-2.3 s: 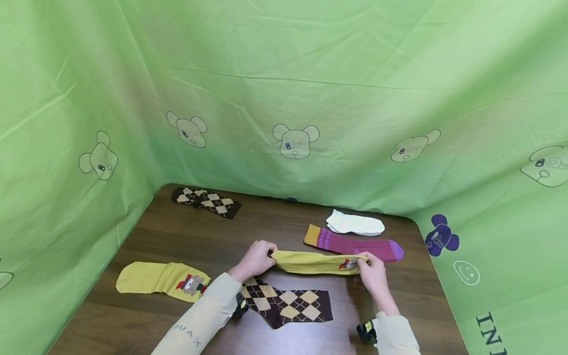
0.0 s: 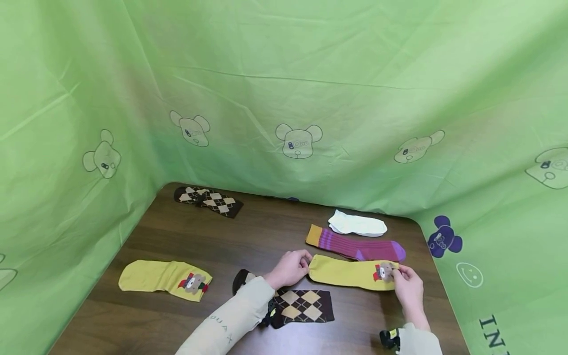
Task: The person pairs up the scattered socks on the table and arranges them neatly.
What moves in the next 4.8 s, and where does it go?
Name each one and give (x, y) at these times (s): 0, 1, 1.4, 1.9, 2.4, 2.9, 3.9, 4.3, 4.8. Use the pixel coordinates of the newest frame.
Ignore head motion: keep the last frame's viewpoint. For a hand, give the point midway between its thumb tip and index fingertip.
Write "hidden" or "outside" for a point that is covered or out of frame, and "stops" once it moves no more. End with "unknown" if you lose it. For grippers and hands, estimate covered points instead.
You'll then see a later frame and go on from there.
left hand: (315, 268) (320, 274) (322, 273) (321, 272) (323, 270) (323, 266) (309, 248) (301, 242) (287, 236)
right hand: (403, 271) (406, 281) (408, 282) (409, 281) (414, 277) (413, 270) (403, 257) (397, 255) (387, 252)

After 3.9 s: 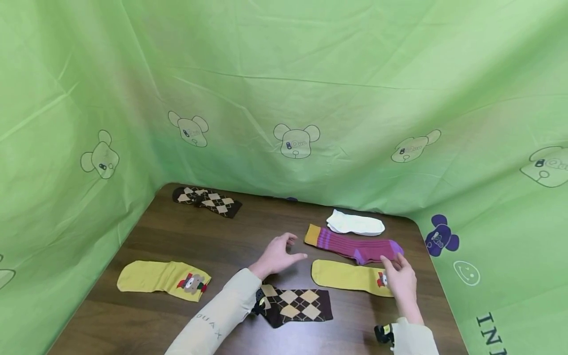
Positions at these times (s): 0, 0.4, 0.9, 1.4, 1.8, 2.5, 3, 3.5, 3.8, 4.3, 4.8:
left hand: (308, 248) (299, 242) (286, 236) (274, 237) (261, 234) (234, 225) (210, 221) (191, 230) (179, 241) (163, 255) (163, 261)
right hand: (400, 256) (395, 253) (385, 250) (367, 250) (354, 249) (327, 242) (303, 242) (278, 236) (255, 237) (225, 245) (221, 263)

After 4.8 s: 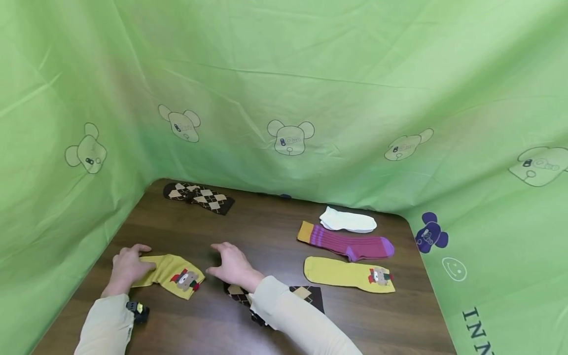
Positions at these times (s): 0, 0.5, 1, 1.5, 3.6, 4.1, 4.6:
yellow cartoon sock: (162, 269) (175, 271) (175, 272) (175, 272) (230, 233) (242, 231) (257, 231)
left hand: (153, 259) (166, 258) (153, 264) unknown
right hand: (213, 260) (213, 271) (214, 276) (213, 280) (275, 224) (289, 223) (302, 222)

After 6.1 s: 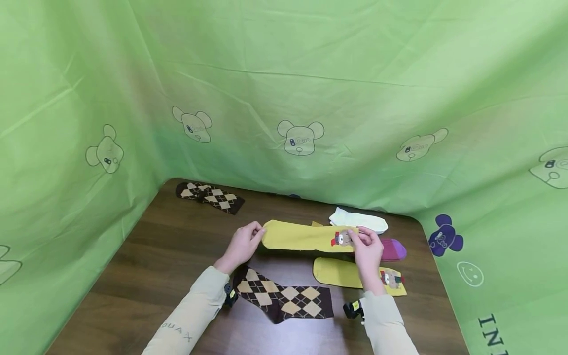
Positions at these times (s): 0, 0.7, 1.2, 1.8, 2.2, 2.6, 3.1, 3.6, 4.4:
yellow cartoon sock: (310, 238) (333, 248) (346, 256) (362, 272) stops
left hand: (269, 234) (291, 247) (305, 253) (323, 265) (320, 268) (320, 269) (321, 268) (316, 261) (307, 251)
right hand: (361, 230) (387, 242) (400, 253) (416, 269) (412, 277) (408, 279) (407, 276) (411, 267) (399, 250)

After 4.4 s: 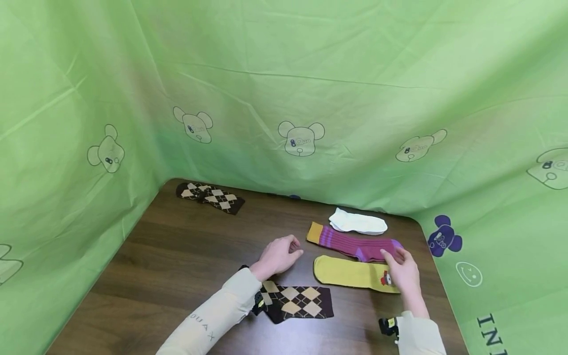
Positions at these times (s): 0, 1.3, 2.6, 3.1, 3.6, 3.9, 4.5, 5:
brown argyle sock: (284, 302) (284, 302) (284, 301) (283, 299) (284, 299) (283, 298) (289, 294) (300, 294)
left hand: (307, 251) (284, 261) (258, 287) (258, 286) (256, 287) (256, 284) (257, 281) (261, 282)
right hand: (399, 250) (366, 248) (328, 287) (328, 292) (328, 295) (329, 296) (338, 296) (348, 289)

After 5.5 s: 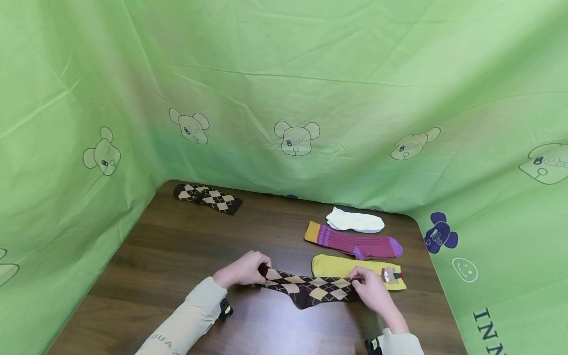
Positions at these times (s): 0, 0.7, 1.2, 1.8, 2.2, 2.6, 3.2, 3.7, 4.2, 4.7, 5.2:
brown argyle sock: (307, 290) (325, 295) (338, 294) (354, 300) (360, 305) stops
left hand: (270, 281) (286, 289) (300, 290) (317, 293) (323, 294) (325, 298) (320, 298) (319, 289) (307, 267) (298, 255) (285, 246)
right hand: (359, 284) (378, 286) (392, 287) (407, 290) (410, 296) (407, 298) (410, 301) (417, 290) (403, 272) (375, 259) (351, 252)

